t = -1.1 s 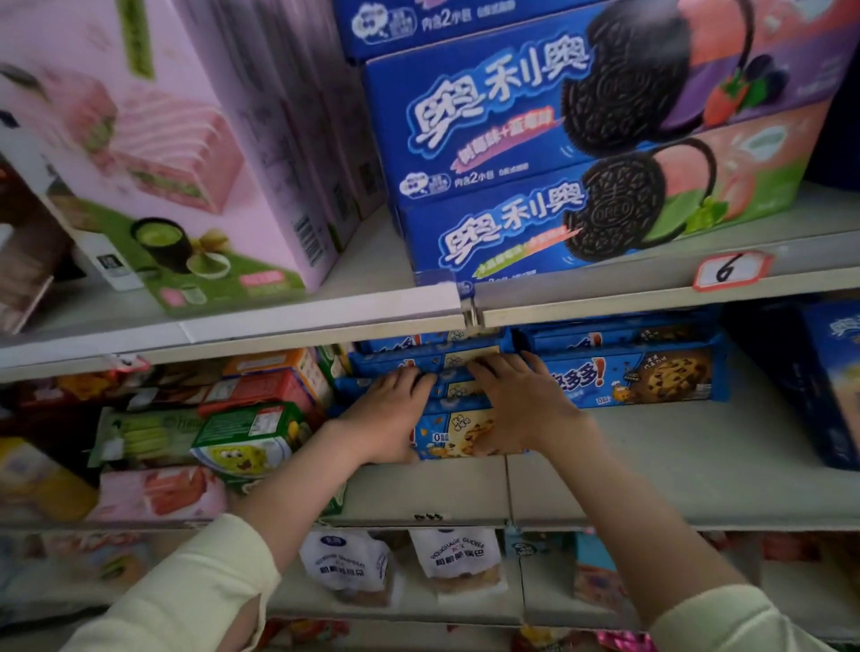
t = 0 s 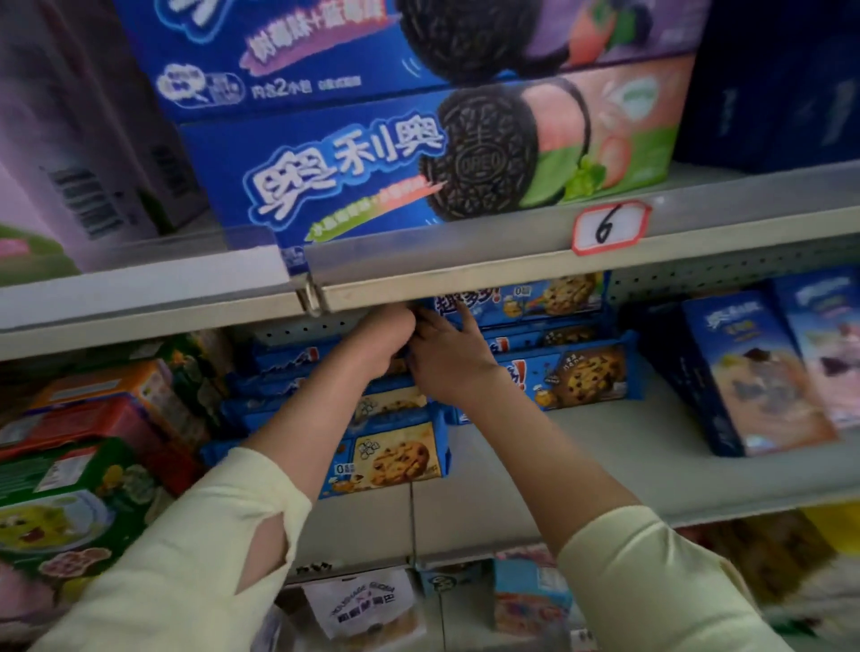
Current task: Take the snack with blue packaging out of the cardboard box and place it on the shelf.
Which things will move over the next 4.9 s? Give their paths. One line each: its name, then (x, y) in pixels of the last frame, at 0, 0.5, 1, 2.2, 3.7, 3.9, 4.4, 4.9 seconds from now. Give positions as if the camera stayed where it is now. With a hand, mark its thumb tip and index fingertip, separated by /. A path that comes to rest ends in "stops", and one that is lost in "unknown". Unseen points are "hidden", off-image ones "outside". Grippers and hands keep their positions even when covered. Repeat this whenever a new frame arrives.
blue and cream cookie pack: (352, 464) (352, 464) (352, 464) (352, 464) (347, 463) (344, 464) (336, 471) (327, 467)
blue chocolate chip cookie pack: (517, 300) (537, 295) (535, 313) (535, 313) (535, 313) (535, 313) hidden hidden
left hand: (404, 321)/(424, 324) (429, 318)/(449, 321) (428, 320)/(449, 315) (281, 366)/(280, 374) (268, 395)/(274, 417) (264, 398)/(250, 408) (311, 404)/(309, 385) (227, 454)/(244, 415)
right hand: (412, 354)/(399, 321) (423, 339)/(418, 319) (449, 364)/(463, 355) (337, 379)/(361, 342) (338, 474)/(331, 378) (332, 475)/(326, 381) (327, 459)/(325, 380) (250, 468)/(263, 427)

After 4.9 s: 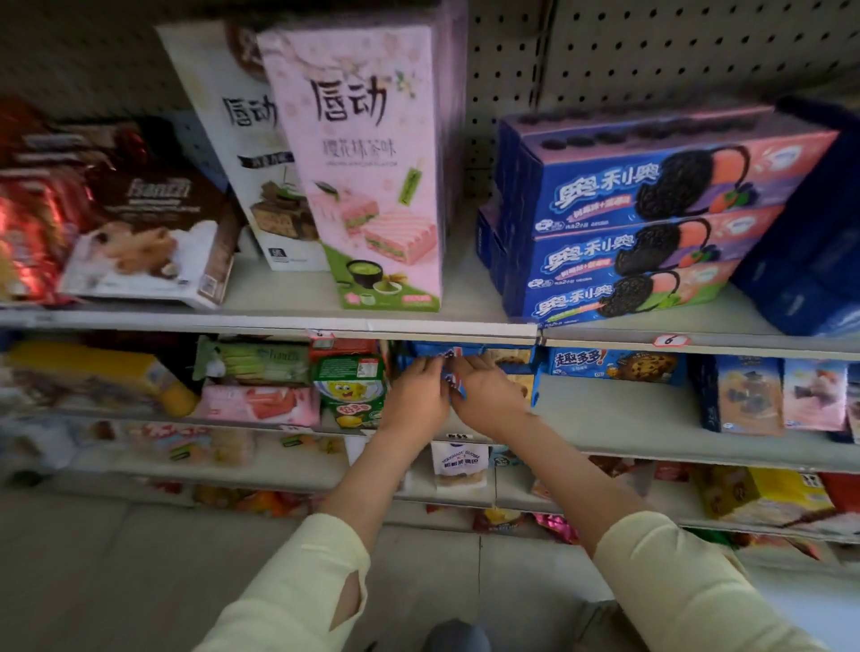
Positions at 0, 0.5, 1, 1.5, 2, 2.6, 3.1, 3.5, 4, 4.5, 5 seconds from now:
green Franzzi biscuit pack: (253, 360) (253, 360) (243, 360) (261, 359) (270, 358) (275, 362) (275, 362) (275, 362) (263, 358) (253, 358) (249, 362)
brown Franzzi biscuit pack: (257, 334) (257, 334) (257, 334) (257, 334) (257, 334) (269, 315) (260, 320) (268, 317) (246, 327) hidden hidden
left hand: (440, 377)/(442, 356) (264, 397)/(266, 385) (202, 372)/(177, 354) (231, 365)/(195, 353) (246, 370)/(216, 354) (221, 311)/(227, 320) (216, 309)/(226, 331) (219, 316)/(219, 320) (216, 352)/(203, 330) (223, 368)/(199, 335) (302, 396)/(314, 351)
right hand: (450, 386)/(449, 364) (256, 403)/(266, 396) (242, 394)/(256, 339) (254, 382)/(267, 340) (248, 377)/(275, 340) (256, 320)/(280, 293) (266, 322)/(268, 287) (260, 309)/(280, 301) (233, 348)/(251, 317) (237, 379)/(251, 338) (370, 361)/(407, 363)

